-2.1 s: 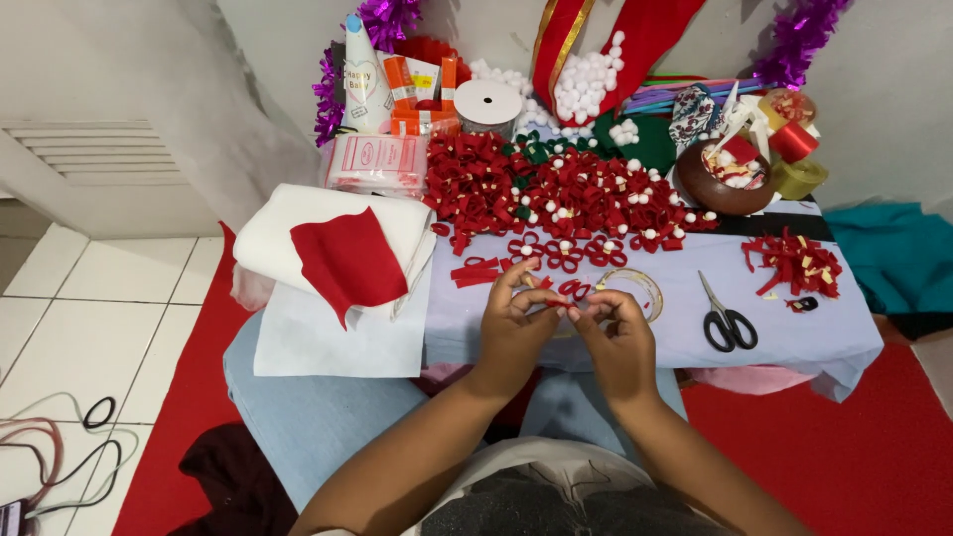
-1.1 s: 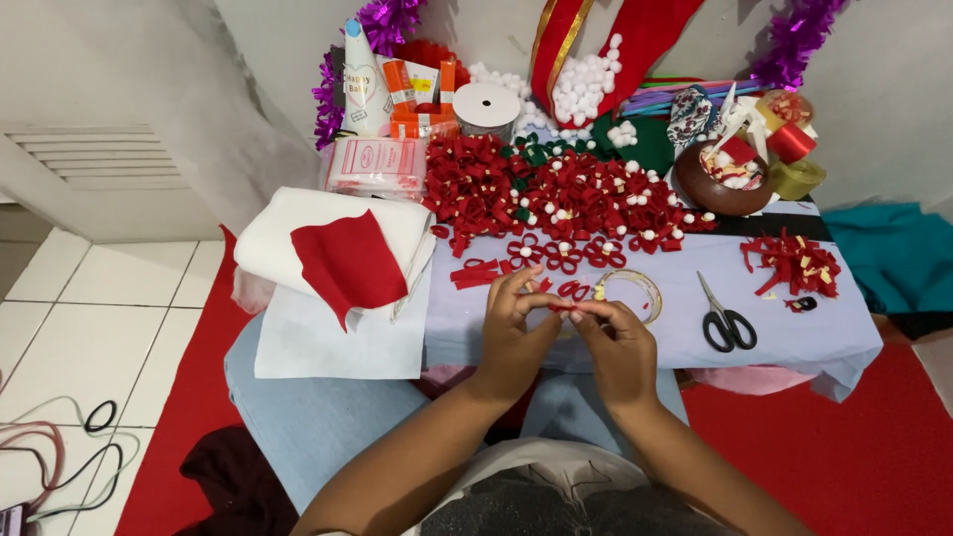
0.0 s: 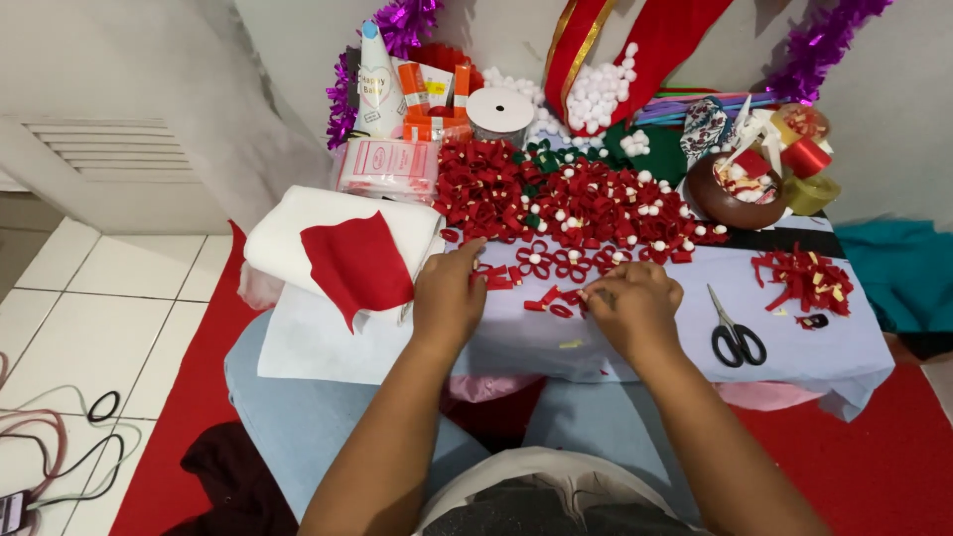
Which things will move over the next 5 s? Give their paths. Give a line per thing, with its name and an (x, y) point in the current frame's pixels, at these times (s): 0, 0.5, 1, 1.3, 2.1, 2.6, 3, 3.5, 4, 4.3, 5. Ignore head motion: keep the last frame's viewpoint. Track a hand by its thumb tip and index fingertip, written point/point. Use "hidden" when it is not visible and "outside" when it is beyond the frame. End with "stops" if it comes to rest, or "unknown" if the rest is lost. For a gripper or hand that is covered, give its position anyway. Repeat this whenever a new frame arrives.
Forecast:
red felt strip: hidden (483, 251) (561, 299) (553, 320) (567, 322) (572, 316) (573, 324) (571, 322) (572, 319) (565, 314) (563, 311)
left hand: (482, 282)/(483, 245) (475, 268)/(471, 224) (551, 316)/(547, 255) (547, 338)/(553, 277) (499, 298)/(516, 260) (567, 340)/(579, 288) (572, 329)/(568, 278) (565, 319)/(560, 275) (572, 332)/(569, 278) (565, 327)/(567, 285) (562, 326)/(567, 287)
right hand: (592, 299)/(589, 297) (621, 278)/(618, 275) (567, 298)/(578, 267) (553, 329)/(562, 305) (584, 324)/(590, 300) (576, 327)/(587, 300) (581, 331)/(591, 312) (584, 337)/(585, 312) (623, 321)/(639, 293) (641, 290)/(641, 269) (622, 286)/(631, 268)

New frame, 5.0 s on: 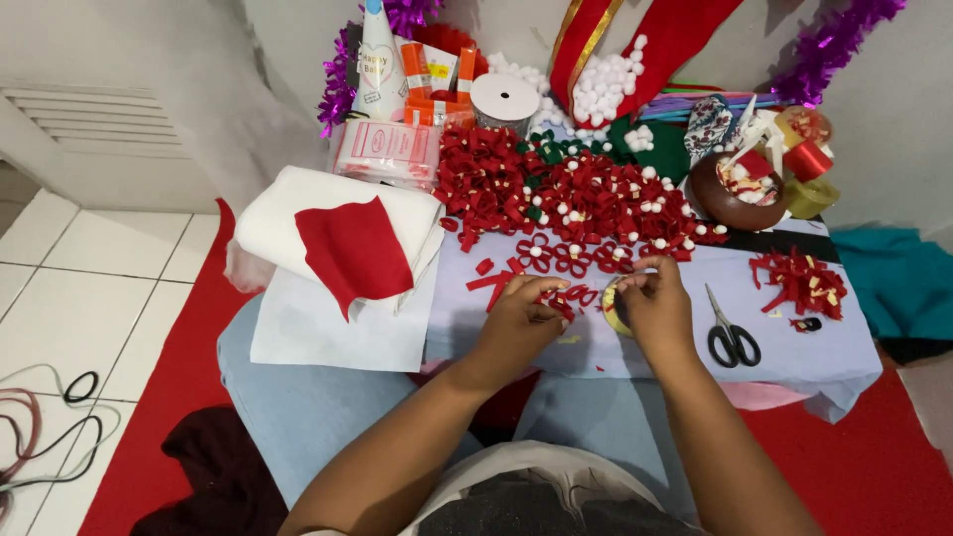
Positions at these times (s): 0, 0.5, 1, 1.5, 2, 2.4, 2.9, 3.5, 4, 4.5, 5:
left hand: (563, 326)/(570, 286) (563, 326)/(570, 289) (564, 317)/(563, 278) (564, 301)/(532, 257) (570, 314)/(548, 265) (586, 335)/(568, 267) (576, 327)/(512, 249) (578, 327)/(513, 251) (572, 323)/(511, 251) (574, 323)/(518, 255) (544, 298)/(513, 237)
right hand: (623, 288)/(632, 270) (626, 288)/(633, 276) (632, 288)/(642, 258) (565, 324)/(590, 289) (584, 323)/(606, 290) (590, 337)/(607, 281) (599, 325)/(644, 284) (590, 329)/(629, 288) (589, 329)/(635, 280) (585, 326)/(634, 287) (584, 296)/(612, 260)

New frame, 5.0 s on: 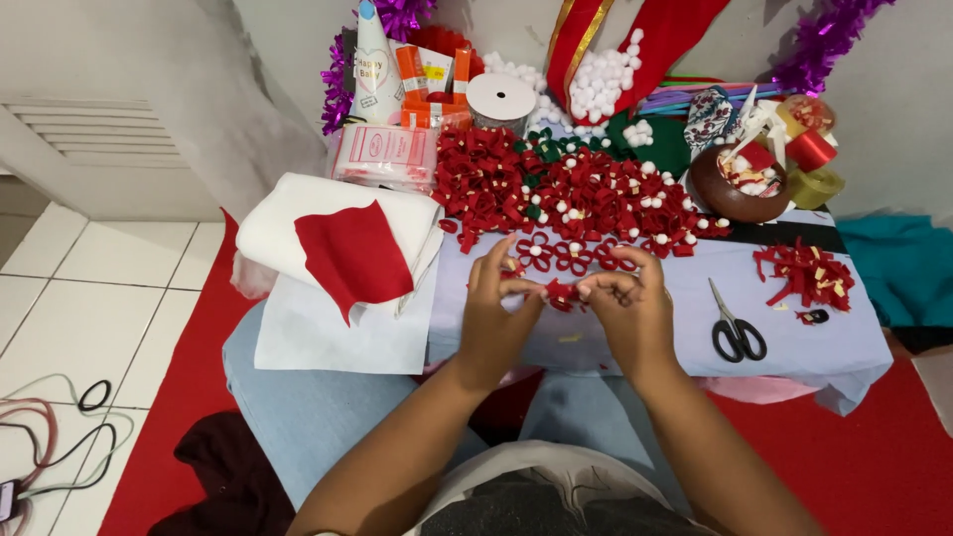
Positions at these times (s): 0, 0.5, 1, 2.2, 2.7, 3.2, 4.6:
red felt strip: (495, 292) (495, 292) (496, 287) (563, 304) (576, 325) (574, 327) (586, 345)
left hand: (542, 295)/(508, 235) (471, 269)/(474, 228) (489, 274)/(484, 227) (577, 327)/(566, 264) (572, 324)/(553, 257) (570, 322)/(552, 257) (586, 351)/(581, 274)
right hand: (583, 292)/(610, 255) (572, 305)/(572, 295) (536, 358)/(528, 352) (577, 314)/(573, 304) (589, 319)/(574, 319) (586, 313)/(575, 315) (596, 333)/(596, 306)

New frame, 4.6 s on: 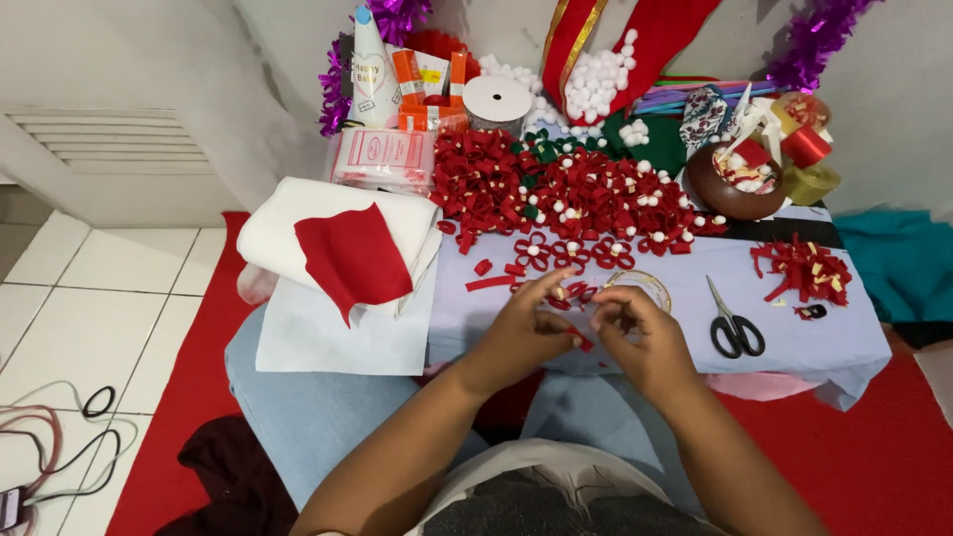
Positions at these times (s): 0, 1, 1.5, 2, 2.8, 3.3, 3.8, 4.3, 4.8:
red felt strip: (581, 341) (583, 371) (570, 307) (571, 311) (561, 307) (567, 306) (569, 311) (568, 315) (561, 316)
left hand: (580, 348)/(574, 271) (584, 372)/(602, 300) (563, 311)/(545, 268) (570, 314)/(552, 268) (558, 306)/(540, 261) (560, 305)/(548, 269) (567, 314)/(557, 275) (565, 316)/(560, 275) (552, 326)/(569, 284)
right hand: (591, 330)/(591, 303) (606, 307)/(605, 308) (584, 321)/(589, 321) (581, 317)/(588, 322) (566, 327)/(580, 326) (574, 319)/(577, 308) (577, 320)/(578, 310) (576, 325)/(579, 321) (583, 355)/(587, 334)

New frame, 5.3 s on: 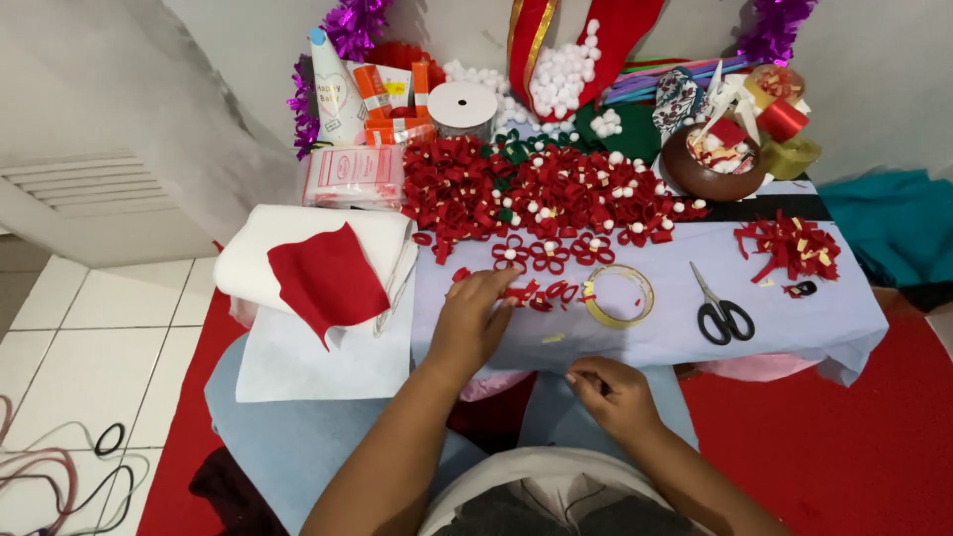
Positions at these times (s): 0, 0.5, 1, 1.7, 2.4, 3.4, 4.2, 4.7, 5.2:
red felt strip: (457, 297) (457, 296) (481, 292) (541, 332) (546, 329) (546, 335) (553, 319) (547, 317) (557, 331)
left hand: (512, 306)/(517, 270) (465, 287)/(459, 250) (470, 300)/(469, 257) (530, 352)/(543, 278) (529, 348)/(495, 254) (547, 331)/(539, 287) (547, 331)/(536, 279) (544, 335)/(541, 296) (553, 337)/(555, 315)
right hand: (574, 381)/(571, 370) (569, 385)/(567, 376) (599, 346)/(603, 346) (548, 329)/(552, 316) (550, 325)/(554, 318) (553, 340)/(549, 324) (570, 334)/(570, 301) (555, 340)/(576, 289) (567, 346)/(583, 299)

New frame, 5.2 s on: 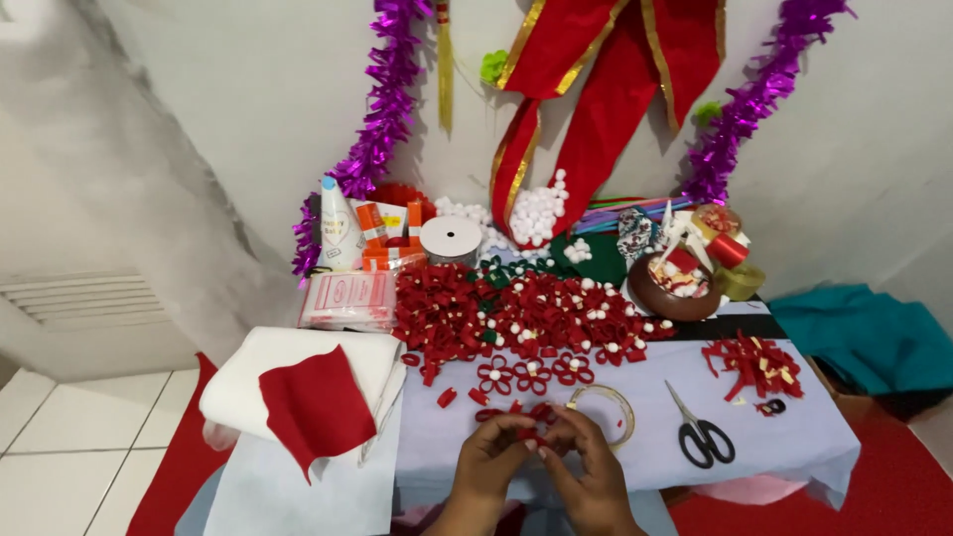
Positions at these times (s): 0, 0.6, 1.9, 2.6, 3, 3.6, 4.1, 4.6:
red felt strip: (533, 441) (546, 466) (527, 427) (523, 435) stops
left hand: (529, 447)/(531, 425) (539, 482)/(547, 466) (516, 439)/(519, 434) (514, 437)/(517, 438) (515, 440)/(520, 439) (512, 437)/(516, 436) (514, 440)/(521, 440) (518, 443)/(520, 441)
right hand: (543, 457)/(556, 408) (560, 474)/(564, 425) (549, 435)/(543, 424) (531, 440)/(535, 433) stops

